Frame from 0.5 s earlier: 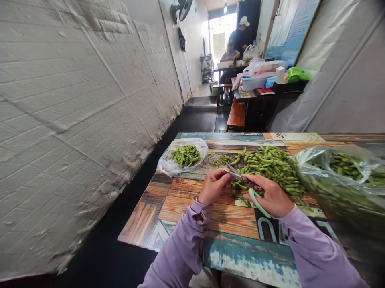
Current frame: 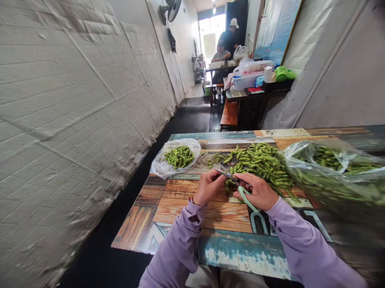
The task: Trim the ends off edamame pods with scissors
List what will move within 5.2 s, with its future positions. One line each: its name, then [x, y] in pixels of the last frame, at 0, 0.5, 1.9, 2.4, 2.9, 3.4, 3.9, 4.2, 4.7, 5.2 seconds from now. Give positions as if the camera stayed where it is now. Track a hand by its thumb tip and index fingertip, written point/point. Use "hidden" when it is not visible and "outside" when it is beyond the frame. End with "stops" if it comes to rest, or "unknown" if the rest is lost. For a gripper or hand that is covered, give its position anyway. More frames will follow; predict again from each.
scissors with mint-green handles: [237, 184] [239, 176] [238, 180] [246, 173] [245, 174] [238, 182] stops
green edamame pod: hidden hidden hidden [230, 187] [223, 173] [218, 173] [219, 175] [219, 173] [218, 172] [218, 175]
left hand: [228, 176]/[229, 178] [224, 172]/[223, 170] [225, 175]/[222, 175] [231, 186]/[226, 187] [227, 176]/[223, 176] [226, 176]/[226, 174] [227, 176]/[227, 176] [226, 176]/[224, 177] [220, 173]/[217, 170] [222, 174]/[218, 172]
right hand: [236, 193]/[233, 177] [238, 185]/[236, 171] [238, 188]/[235, 175] [243, 179]/[243, 166] [241, 182]/[241, 168] [238, 192]/[234, 175] stops

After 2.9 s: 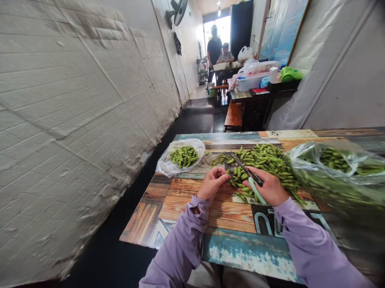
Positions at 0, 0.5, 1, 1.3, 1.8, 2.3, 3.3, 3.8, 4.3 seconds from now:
scissors with mint-green handles: [248, 174] [241, 182] [240, 182] [241, 181] [241, 180] [239, 182] [239, 180] [252, 171] [249, 171]
green edamame pod: [227, 173] [222, 172] [223, 174] [223, 173] [222, 171] [221, 174] [222, 174] [222, 184] hidden
left hand: [230, 176]/[226, 175] [229, 175]/[229, 174] [230, 175]/[230, 176] [230, 175]/[227, 176] [224, 172]/[221, 169] [226, 173]/[222, 172] [226, 173]/[222, 173] [229, 173]/[228, 174] [241, 186]/[242, 186]
right hand: [245, 182]/[244, 168] [241, 192]/[238, 175] [240, 192]/[237, 177] [241, 190]/[238, 177] [240, 190]/[238, 174] [240, 192]/[236, 175] [240, 190]/[237, 176] [247, 177]/[248, 165] [246, 178]/[246, 166]

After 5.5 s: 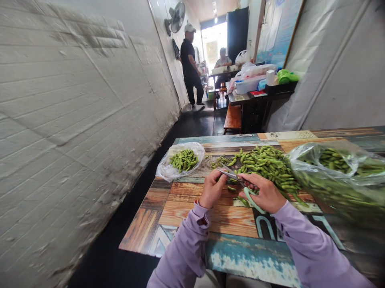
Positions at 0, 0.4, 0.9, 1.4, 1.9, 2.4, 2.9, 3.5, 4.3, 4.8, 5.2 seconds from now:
scissors with mint-green handles: [242, 183] [242, 184] [242, 184] [247, 176] [242, 181] [239, 185] [241, 183] [241, 184] [241, 183] [251, 173] [252, 174]
left hand: [227, 175]/[231, 174] [229, 176]/[231, 178] [229, 177]/[231, 179] [227, 176]/[227, 176] [218, 170]/[214, 173] [223, 173]/[220, 174] [228, 174]/[227, 175] [229, 175]/[228, 175] [228, 175]/[227, 177] [216, 168]/[219, 176] [234, 186]/[235, 188]
right hand: [241, 193]/[238, 176] [241, 194]/[237, 177] [242, 194]/[238, 179] [245, 184]/[244, 171] [241, 190]/[239, 175] [239, 194]/[236, 177] [240, 193]/[237, 176] [240, 194]/[237, 177] [241, 192]/[238, 179] [247, 180]/[248, 168] [247, 180]/[248, 168]

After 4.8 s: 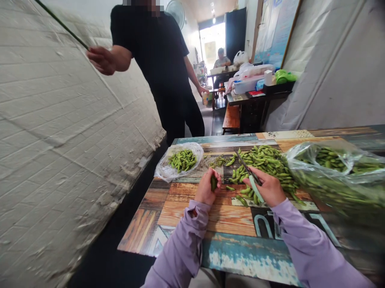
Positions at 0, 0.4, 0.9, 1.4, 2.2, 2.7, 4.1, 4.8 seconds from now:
scissors with mint-green handles: [249, 173] [250, 174] [250, 173] [240, 181] [239, 184] stops
green edamame pod: hidden hidden [231, 183] [220, 177] [218, 178] [217, 178] stops
left hand: [214, 168]/[217, 176] [232, 186]/[234, 188] [233, 185]/[232, 186] [224, 173]/[224, 176] [227, 176]/[227, 177] [227, 176]/[227, 178] [222, 175]/[220, 173] [226, 176]/[224, 175]
right hand: [245, 180]/[246, 168] [245, 180]/[246, 168] [245, 180]/[246, 168] [239, 190]/[237, 175] [238, 194]/[235, 179] stops

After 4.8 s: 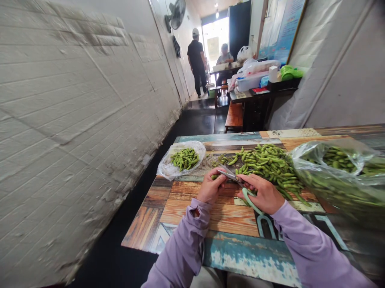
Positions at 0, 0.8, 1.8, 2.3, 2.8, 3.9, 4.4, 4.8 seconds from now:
scissors with mint-green handles: [241, 184] [241, 183] [254, 170] [250, 174] [243, 181] [245, 179] [242, 181] [242, 182]
green edamame pod: hidden hidden [241, 175] [228, 172] [222, 175] [220, 174] [217, 181] [221, 184]
left hand: [228, 175]/[226, 174] [229, 176]/[226, 176] [243, 180]/[241, 180] [232, 173]/[231, 174] [231, 174]/[231, 176] [229, 172]/[227, 173] [223, 169]/[219, 170] [227, 171]/[224, 173]
right hand: [240, 193]/[237, 177] [242, 193]/[238, 178] [250, 177]/[251, 165] [246, 181]/[246, 169] [241, 193]/[239, 176] [242, 187]/[241, 173] [240, 191]/[238, 174] [239, 192]/[238, 175]

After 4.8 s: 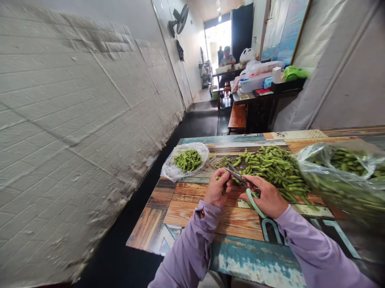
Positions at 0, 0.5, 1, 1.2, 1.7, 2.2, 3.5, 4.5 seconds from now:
scissors with mint-green handles: [245, 184] [245, 183] [256, 175] [254, 174] [254, 176] [246, 182] [248, 182] [245, 183]
green edamame pod: hidden hidden [237, 180] [239, 180] [226, 174] [225, 175] [222, 181] [225, 182]
left hand: [231, 173]/[227, 175] [229, 172]/[225, 173] [233, 174]/[233, 174] [237, 181]/[240, 180] [235, 176]/[232, 175] [235, 175]/[235, 175] [227, 170]/[222, 172] [230, 173]/[227, 172]
right hand: [242, 194]/[241, 177] [244, 193]/[241, 178] [250, 181]/[252, 168] [250, 182]/[251, 169] [249, 184]/[249, 171] [245, 193]/[243, 177] [246, 190]/[244, 175] [243, 195]/[240, 178]

